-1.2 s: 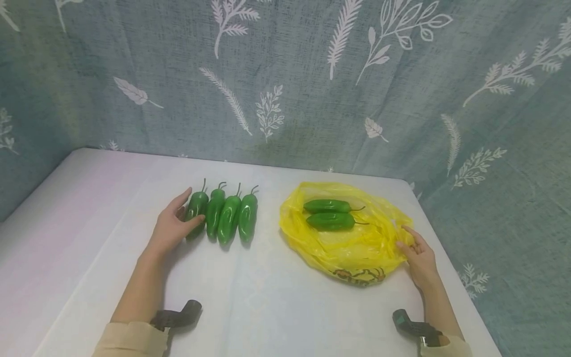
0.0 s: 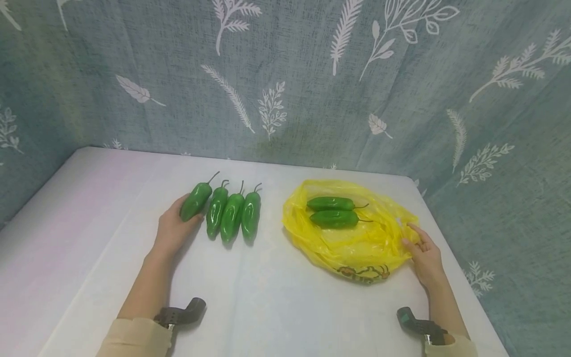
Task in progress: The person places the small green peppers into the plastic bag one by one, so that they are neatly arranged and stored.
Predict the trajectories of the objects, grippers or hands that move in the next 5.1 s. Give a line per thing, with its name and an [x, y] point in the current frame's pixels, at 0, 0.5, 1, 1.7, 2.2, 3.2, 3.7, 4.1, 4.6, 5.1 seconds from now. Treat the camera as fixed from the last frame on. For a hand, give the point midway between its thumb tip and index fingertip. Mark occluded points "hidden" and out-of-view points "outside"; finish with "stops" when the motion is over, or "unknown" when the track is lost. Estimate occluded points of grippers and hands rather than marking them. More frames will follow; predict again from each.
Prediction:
small green pepper: [196, 201] [194, 200] [200, 197] [218, 237] [207, 271] [210, 270] [213, 265] [214, 262] [233, 247] [256, 233]
left hand: [189, 203] [188, 198] [194, 196] [210, 202] [222, 225] [206, 264] [207, 265] [209, 260] [227, 247] [249, 233]

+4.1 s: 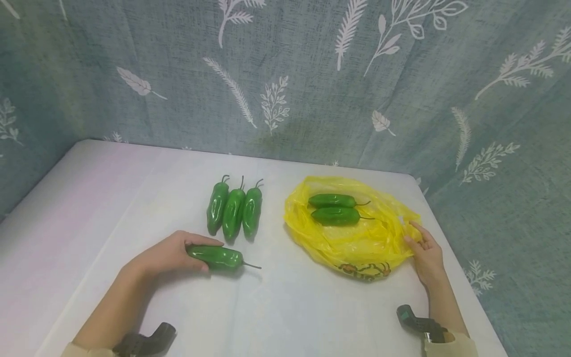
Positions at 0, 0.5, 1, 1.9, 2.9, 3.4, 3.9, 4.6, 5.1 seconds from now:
small green pepper: [215, 258] [234, 243] [258, 230] [301, 223] [343, 224] [341, 225] stops
left hand: [210, 256] [228, 243] [251, 229] [294, 221] [333, 220] [332, 221] [331, 219] [326, 218] [312, 216]

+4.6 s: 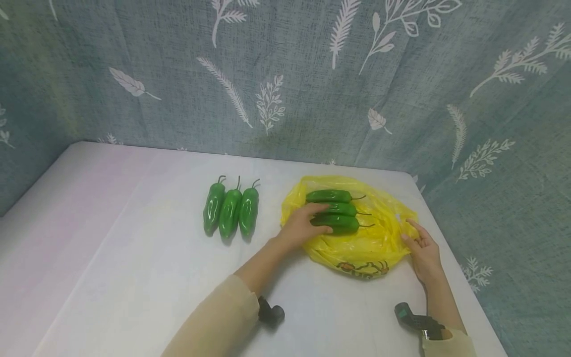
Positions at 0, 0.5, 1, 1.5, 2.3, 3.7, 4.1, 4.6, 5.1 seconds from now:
small green pepper: [213, 207] [213, 207] [213, 207] [213, 207] [213, 207] [214, 203] [212, 201] [212, 201] [205, 198]
left hand: [323, 217] [309, 216] [294, 215] [273, 208] [231, 196] [203, 197] [204, 200] [203, 200] [195, 196]

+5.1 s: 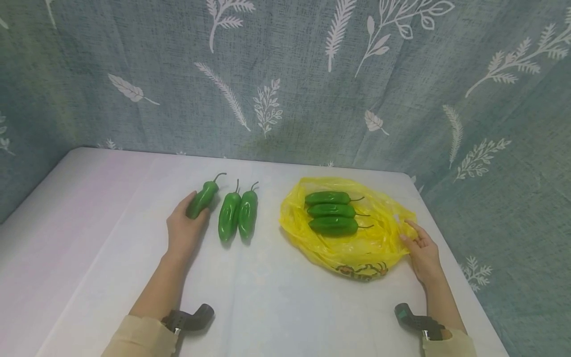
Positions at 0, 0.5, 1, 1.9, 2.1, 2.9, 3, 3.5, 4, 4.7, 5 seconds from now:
small green pepper: [203, 200] [206, 197] [219, 196] [256, 190] [267, 189] [316, 201] [323, 202] [343, 217] [351, 233] [348, 240] [346, 238]
left hand: [194, 199] [199, 197] [212, 196] [250, 190] [260, 191] [307, 202] [312, 204] [335, 219] [340, 233] stops

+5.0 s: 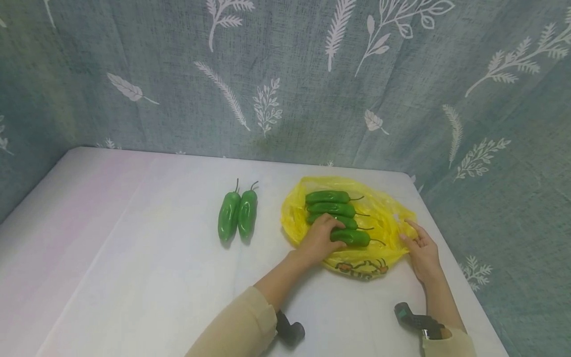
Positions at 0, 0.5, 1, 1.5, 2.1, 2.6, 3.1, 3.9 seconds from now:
left hand: [337, 235] [337, 233] [336, 224] [328, 219] [309, 214] [286, 206] [258, 198] [222, 192]

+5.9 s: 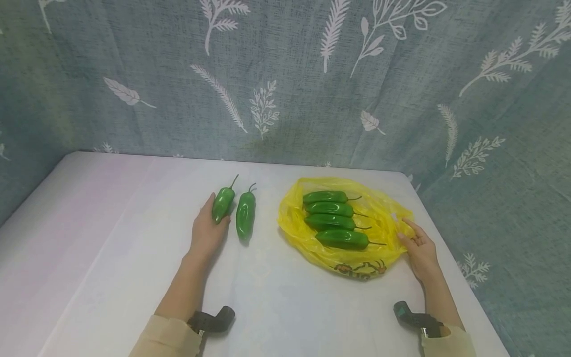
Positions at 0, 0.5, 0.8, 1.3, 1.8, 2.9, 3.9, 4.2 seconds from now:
small green pepper: [222, 205] [221, 203] [224, 201] [241, 199] [257, 195] [303, 192] [331, 196] [335, 196]
left hand: [213, 203] [213, 202] [219, 199] [235, 199] [251, 195] [293, 196] [317, 195] [321, 195]

